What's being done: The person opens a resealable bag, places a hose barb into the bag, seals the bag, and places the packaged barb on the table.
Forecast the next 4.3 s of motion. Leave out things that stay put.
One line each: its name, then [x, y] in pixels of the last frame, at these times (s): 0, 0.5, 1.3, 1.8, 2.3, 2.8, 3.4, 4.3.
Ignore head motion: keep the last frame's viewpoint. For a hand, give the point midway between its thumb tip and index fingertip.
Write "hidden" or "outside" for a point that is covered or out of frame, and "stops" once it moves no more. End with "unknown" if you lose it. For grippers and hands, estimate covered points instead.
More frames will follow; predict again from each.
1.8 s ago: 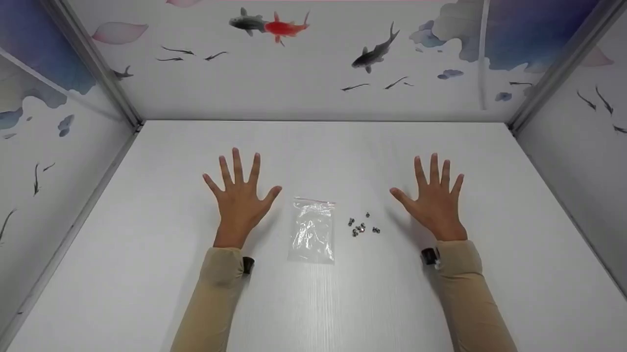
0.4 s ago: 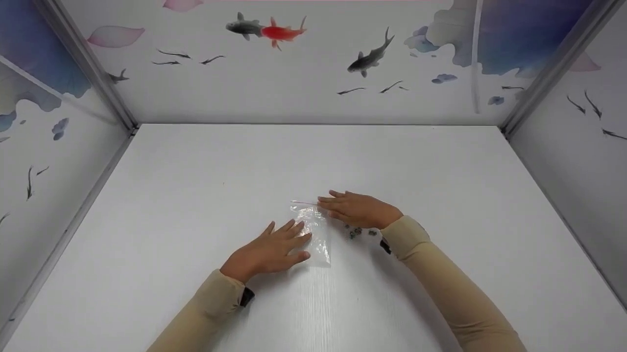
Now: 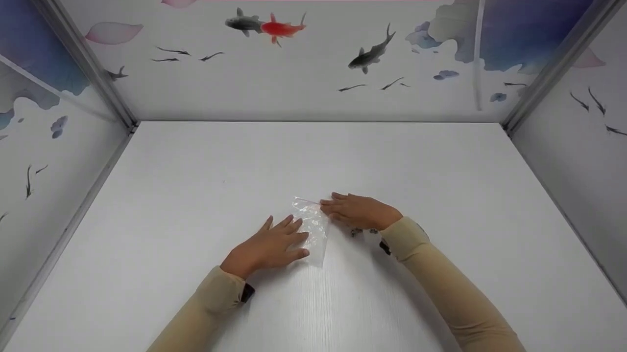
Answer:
clear resealable plastic bag: [308, 231] [304, 222] [300, 213] [298, 215] stops
left hand: [313, 243] [308, 237] [300, 222] [296, 221] [300, 215] [317, 214] [326, 214] [326, 217]
right hand: [330, 212] [335, 215] [336, 231] [332, 236] [334, 228] [340, 206] [336, 206] [329, 212]

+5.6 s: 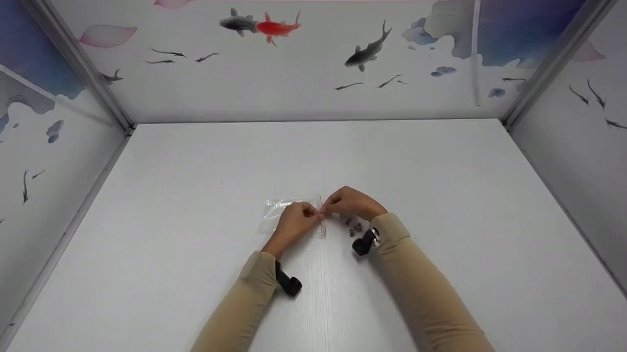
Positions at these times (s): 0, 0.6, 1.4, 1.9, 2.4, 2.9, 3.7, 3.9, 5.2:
clear resealable plastic bag: [293, 216] [293, 216] [293, 215] [297, 217] [306, 217] [309, 218] [306, 220] [307, 219] [310, 215]
left hand: [324, 217] [323, 218] [322, 211] [317, 210] [311, 211] [307, 213] [301, 221] [302, 220] [325, 212]
right hand: [327, 214] [328, 213] [331, 212] [331, 212] [335, 213] stops

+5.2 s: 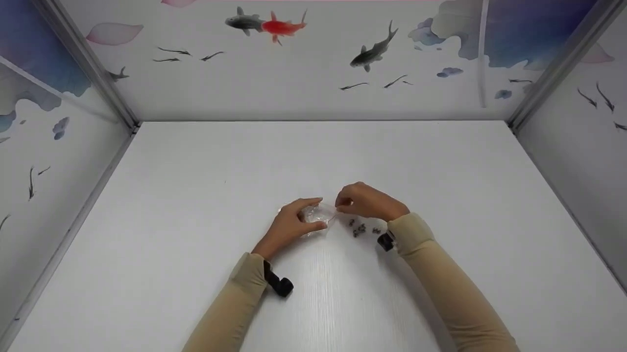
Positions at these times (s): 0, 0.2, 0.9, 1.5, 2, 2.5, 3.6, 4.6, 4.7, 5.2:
small metal hose barb: [368, 216] [368, 216] [368, 216] [367, 215] [366, 216] [366, 215] [339, 206] [318, 213] stops
right hand: [342, 212] [349, 211] [371, 216] [371, 220] [371, 221] [370, 219] [344, 210] [336, 210] [339, 210] [352, 215]

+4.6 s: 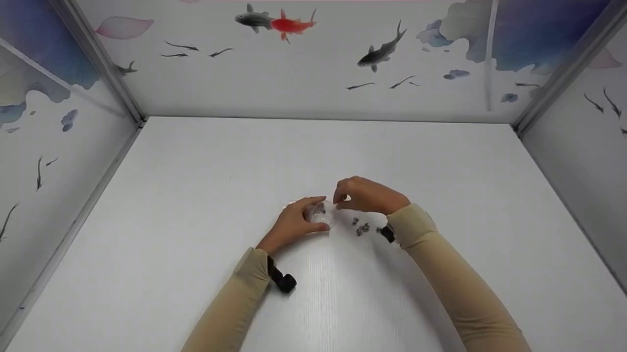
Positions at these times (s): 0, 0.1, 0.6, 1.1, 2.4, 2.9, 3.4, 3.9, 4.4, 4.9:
small metal hose barb: [354, 223] [354, 223] [354, 223] [354, 223] [354, 221] [353, 211] [346, 209] [338, 207] [333, 208] [320, 219]
right hand: [341, 209] [343, 209] [356, 214] [361, 221] [361, 220] [358, 215] [351, 211] [343, 211] stops

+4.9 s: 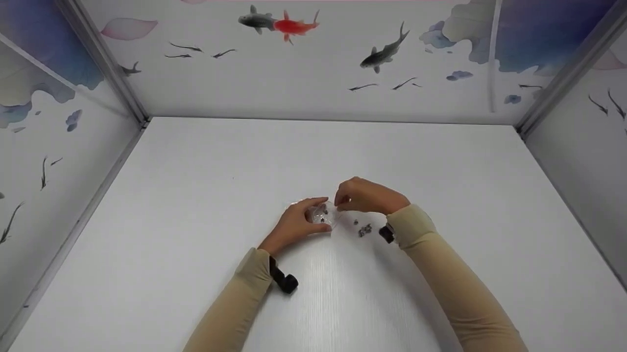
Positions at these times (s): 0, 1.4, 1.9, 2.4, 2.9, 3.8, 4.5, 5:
small metal hose barb: [356, 222] [356, 222] [353, 221] [353, 221] [352, 216] [343, 205] [334, 206] [329, 214]
right hand: [342, 210] [358, 224] [357, 223] [358, 223] [357, 220] [348, 209] [339, 209] [341, 209]

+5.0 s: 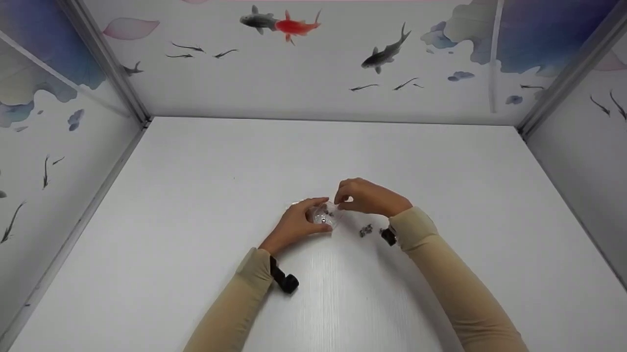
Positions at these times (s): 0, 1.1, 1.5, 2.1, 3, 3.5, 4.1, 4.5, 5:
small metal hose barb: [369, 226] [369, 226] [369, 225] [367, 225] [363, 220] [357, 211] [344, 209] [339, 208] [331, 211]
right hand: [342, 209] [368, 220] [373, 227] [371, 227] [367, 222] [362, 215] [349, 210] stops

